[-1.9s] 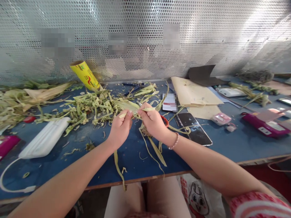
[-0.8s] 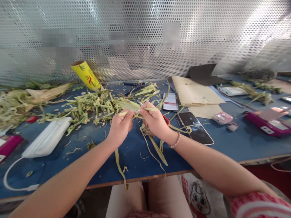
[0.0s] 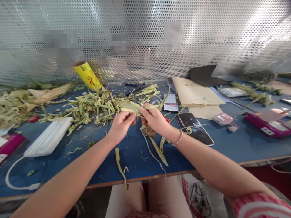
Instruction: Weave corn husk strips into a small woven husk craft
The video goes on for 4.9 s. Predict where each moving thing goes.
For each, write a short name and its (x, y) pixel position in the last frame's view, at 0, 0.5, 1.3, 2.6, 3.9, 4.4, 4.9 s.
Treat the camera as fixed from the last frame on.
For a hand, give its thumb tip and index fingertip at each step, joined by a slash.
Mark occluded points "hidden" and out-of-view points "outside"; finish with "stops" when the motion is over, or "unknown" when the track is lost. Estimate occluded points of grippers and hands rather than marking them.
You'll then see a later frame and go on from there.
left hand: (137, 113)/(134, 122) (136, 114)/(132, 121) (132, 109)/(132, 116) (136, 115)/(137, 123) (140, 115)/(136, 122) (133, 112)/(134, 111) (133, 110)/(136, 111)
right hand: (140, 109)/(142, 116) (141, 116)/(141, 119) (136, 115)/(138, 116) (140, 118)/(140, 121) (139, 110)/(143, 113) (142, 107)/(145, 110) (140, 109)/(142, 108)

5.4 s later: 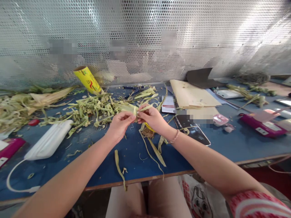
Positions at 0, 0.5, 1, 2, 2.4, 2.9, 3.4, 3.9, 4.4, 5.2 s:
left hand: (137, 117)/(134, 118) (132, 115)/(130, 118) (134, 119)/(131, 122) (137, 120)/(135, 120) (138, 118)/(139, 121) (138, 117)/(136, 124) (136, 115)/(135, 119) (135, 115)/(135, 119) (136, 116)/(133, 116) (138, 119)/(136, 117)
right hand: (137, 113)/(139, 111) (137, 120)/(137, 103) (136, 117)/(136, 119) (138, 115)/(136, 112) (137, 116)/(136, 115) (137, 112)/(133, 111) (134, 118)/(135, 118) (137, 116)/(138, 114) (140, 115)/(139, 112) (138, 117)/(137, 114)

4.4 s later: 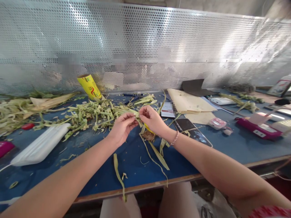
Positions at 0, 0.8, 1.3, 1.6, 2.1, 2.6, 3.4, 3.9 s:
knotted pale green corn husk strips: (138, 117) (137, 116) (138, 116) (138, 116) (139, 115) (140, 117) (132, 111) (135, 115)
left hand: (137, 117)/(134, 117) (139, 119)/(137, 118) (139, 119)/(138, 118) (139, 118)/(137, 118) (137, 115)/(134, 116) (137, 114)/(133, 120) (126, 111)/(126, 113) (128, 110)/(128, 114)
right hand: (141, 116)/(140, 113) (139, 118)/(138, 115) (140, 113)/(142, 119) (140, 112)/(142, 118) (144, 108)/(141, 111) (141, 110)/(138, 113) (139, 110)/(135, 112) (143, 107)/(140, 109)

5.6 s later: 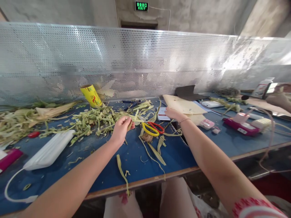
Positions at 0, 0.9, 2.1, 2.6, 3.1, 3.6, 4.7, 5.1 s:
left hand: (133, 117)/(131, 121) (136, 119)/(134, 123) (139, 121)/(137, 127) (136, 122)/(136, 128) (131, 118)/(131, 124) (132, 117)/(130, 123) (137, 118)/(131, 123) (133, 115)/(129, 121)

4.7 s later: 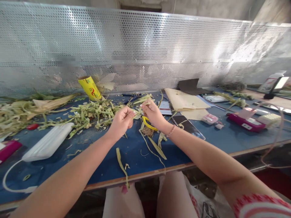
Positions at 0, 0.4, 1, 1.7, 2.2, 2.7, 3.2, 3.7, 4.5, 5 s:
knotted pale green corn husk strips: (138, 111) (137, 111) (138, 111) (135, 112) (133, 112) (131, 115) (130, 116) (133, 114) (134, 112) (137, 111)
left hand: (137, 111)/(131, 116) (132, 108)/(128, 114) (134, 109)/(131, 115) (134, 111)/(131, 111) (134, 110)/(132, 114) (130, 110)/(129, 116) (127, 108)/(127, 114) (128, 107)/(128, 110) (134, 112)/(133, 111) (135, 110)/(135, 110)

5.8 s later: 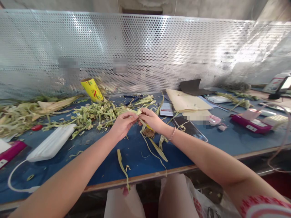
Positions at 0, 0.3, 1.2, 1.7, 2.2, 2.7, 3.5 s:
right hand: (138, 115)/(140, 117) (139, 118)/(141, 119) (138, 115)/(140, 117) (137, 114)/(138, 118) (141, 112)/(139, 110) (140, 115)/(135, 114) (141, 111)/(136, 109)

